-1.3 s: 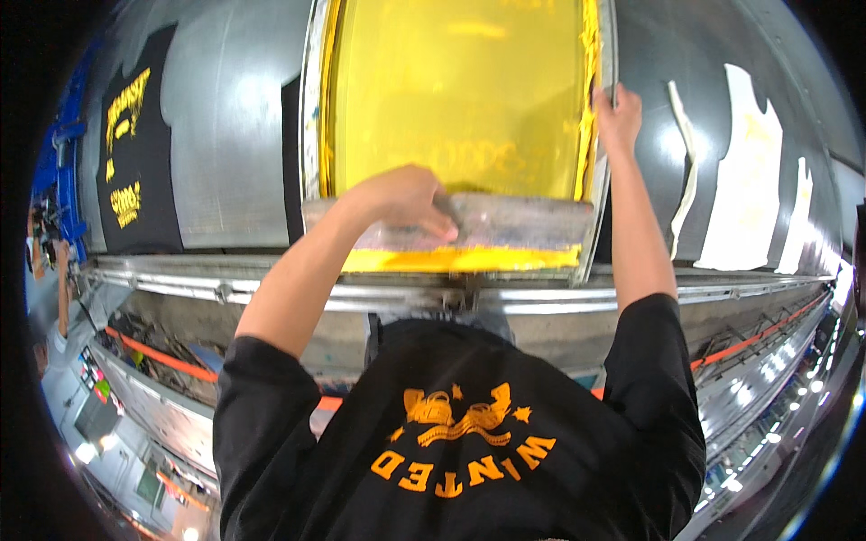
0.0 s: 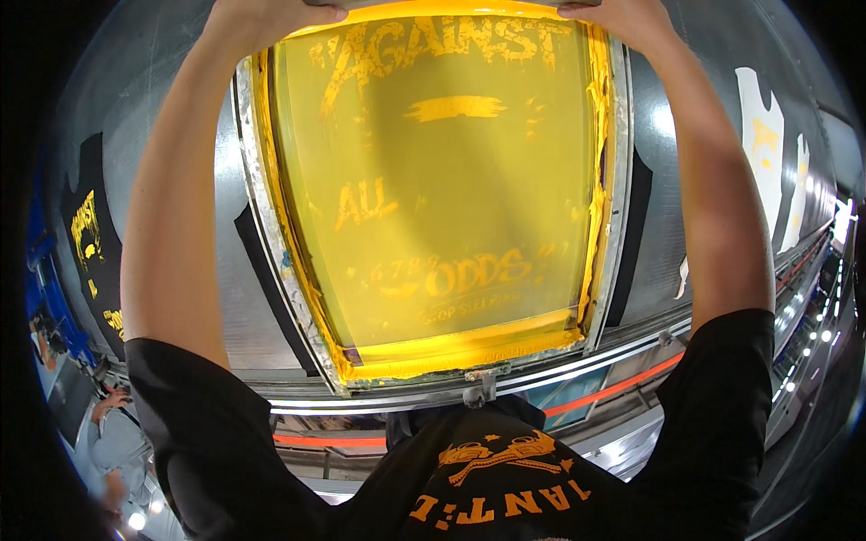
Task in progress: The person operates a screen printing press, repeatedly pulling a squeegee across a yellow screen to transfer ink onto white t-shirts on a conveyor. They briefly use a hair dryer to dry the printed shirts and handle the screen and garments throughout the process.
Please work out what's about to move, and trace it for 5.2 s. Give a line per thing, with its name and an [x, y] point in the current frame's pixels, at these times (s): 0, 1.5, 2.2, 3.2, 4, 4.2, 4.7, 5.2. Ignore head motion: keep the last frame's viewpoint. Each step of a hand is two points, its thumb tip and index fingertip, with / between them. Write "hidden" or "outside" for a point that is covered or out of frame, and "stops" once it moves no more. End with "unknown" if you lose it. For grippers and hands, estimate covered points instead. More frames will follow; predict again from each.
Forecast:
yellow-inked printing screen with metal frame: [433, 149] [433, 149] [433, 149] [450, 150] [428, 140] [438, 143] [420, 123] [392, 108]
wooden squeegee with yellow blade: [447, 4] [446, 45] hidden [467, 356] [431, 383] [426, 376] [438, 393] [447, 394]
left hand: [338, 10]/[287, 3] [337, 87]/[272, 96] [340, 131]/[294, 103] [443, 375]/[452, 350] [430, 389]/[436, 375] [424, 383]/[429, 365] [419, 407]/[426, 380] [411, 417]/[412, 397]
right hand: [568, 14]/outside [598, 70]/[606, 49] [575, 103]/[595, 94] [598, 145]/[615, 129] [678, 121]/[701, 109] [676, 126]/[698, 110] [654, 132]/[671, 117] [628, 147]/[657, 131]

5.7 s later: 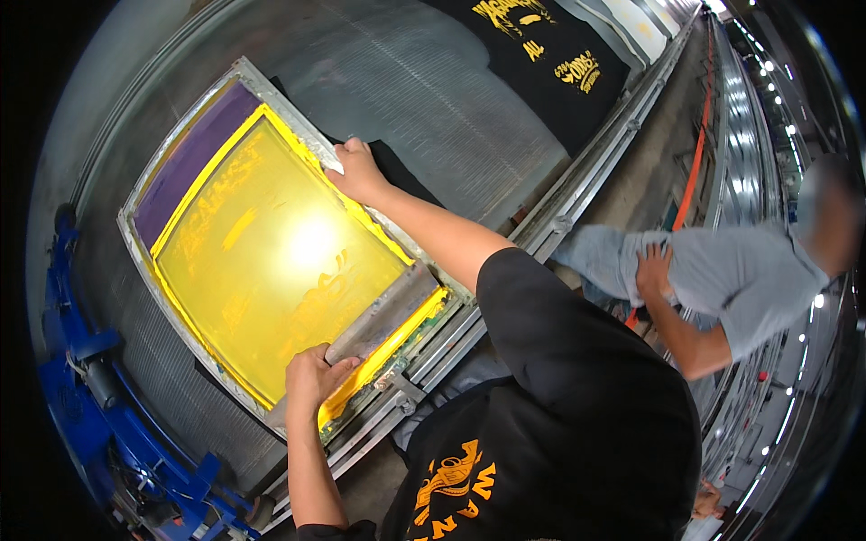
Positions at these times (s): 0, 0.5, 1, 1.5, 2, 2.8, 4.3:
yellow-inked printing screen with metal frame: [273, 246] [267, 247] [279, 253] [288, 267] stops
wooden squeegee with yellow blade: [359, 345] [281, 304] [195, 183] [200, 181] [235, 240] [331, 356] [357, 365]
left hand: [352, 360]/[330, 359] [283, 314]/[267, 311] [199, 181]/[189, 181] [176, 232]/[160, 234] [201, 279]/[185, 284] [293, 402]/[277, 401] [326, 412]/[302, 407]
right hand: [328, 174]/[338, 146] [343, 168]/[345, 149] [352, 166]/[357, 144] [246, 134]/[245, 113] [268, 178]/[272, 159] [382, 280]/[373, 275] [411, 300]/[406, 293]

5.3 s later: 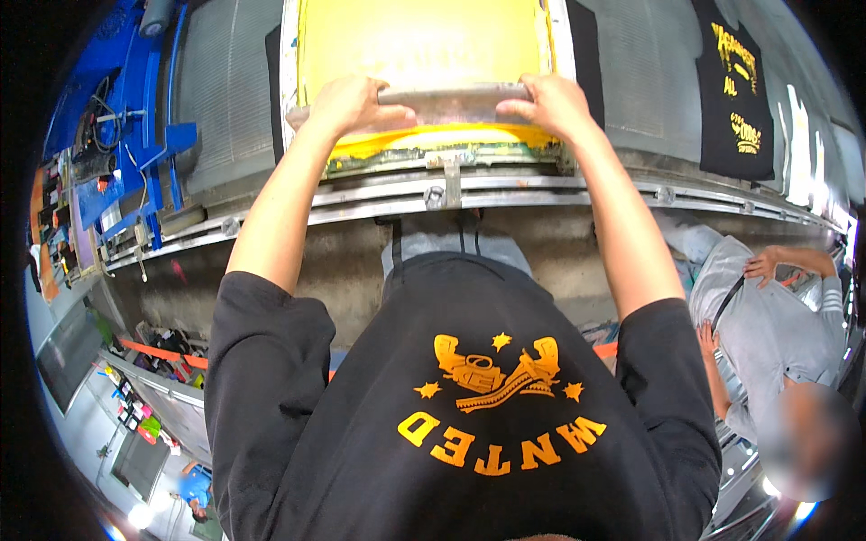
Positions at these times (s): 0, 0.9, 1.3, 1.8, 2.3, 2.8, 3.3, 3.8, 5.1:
yellow-inked printing screen with metal frame: [426, 30] [442, 39] [444, 21] [443, 13] [426, 3] outside hidden hidden [90, 377]
wooden squeegee with yellow blade: [440, 108] outside outside outside [427, 148] [328, 13] [99, 163] [83, 372] [123, 435]
left hand: [411, 120]/[383, 92] outside outside outside [398, 179]/[396, 144] [294, 68]/[276, 82] [79, 200]/[132, 133] [94, 387]/[90, 359] [122, 441]/[123, 429]
right hand: [501, 111]/[526, 93] [613, 124]/[586, 140] [620, 119]/[602, 159] [634, 117]/[611, 155] [616, 98]/[583, 102] [630, 115]/[603, 114] [686, 251]/[650, 175] [63, 265]/[73, 235] [66, 327]/[72, 329]

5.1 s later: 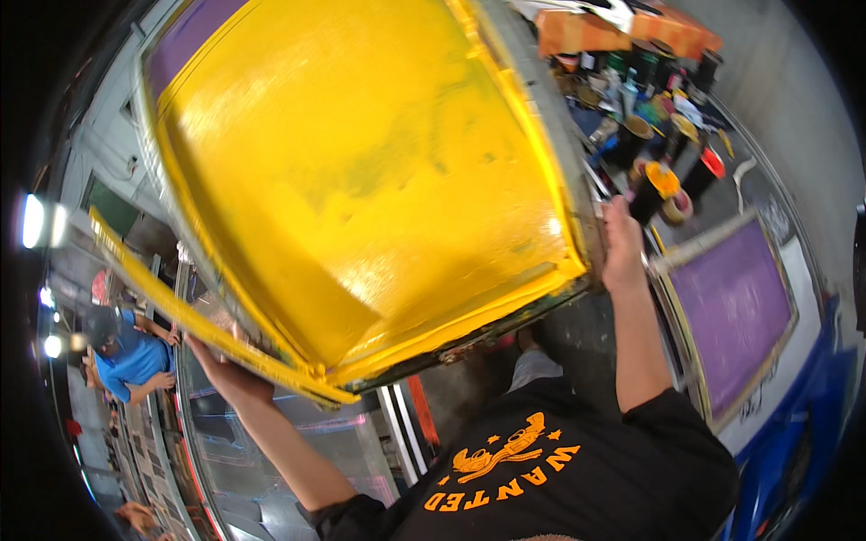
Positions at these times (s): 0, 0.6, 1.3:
yellow-inked printing screen with metal frame: [359, 162] [427, 57] [475, 45]
wooden squeegee with yellow blade: [210, 329] [341, 130] [419, 100]
left hand: [191, 340]/[225, 316] [313, 147]/[344, 137] [394, 113]/[422, 101]
right hand: [619, 202]/[586, 209] [679, 99]/[641, 99] [661, 81]/[665, 88]

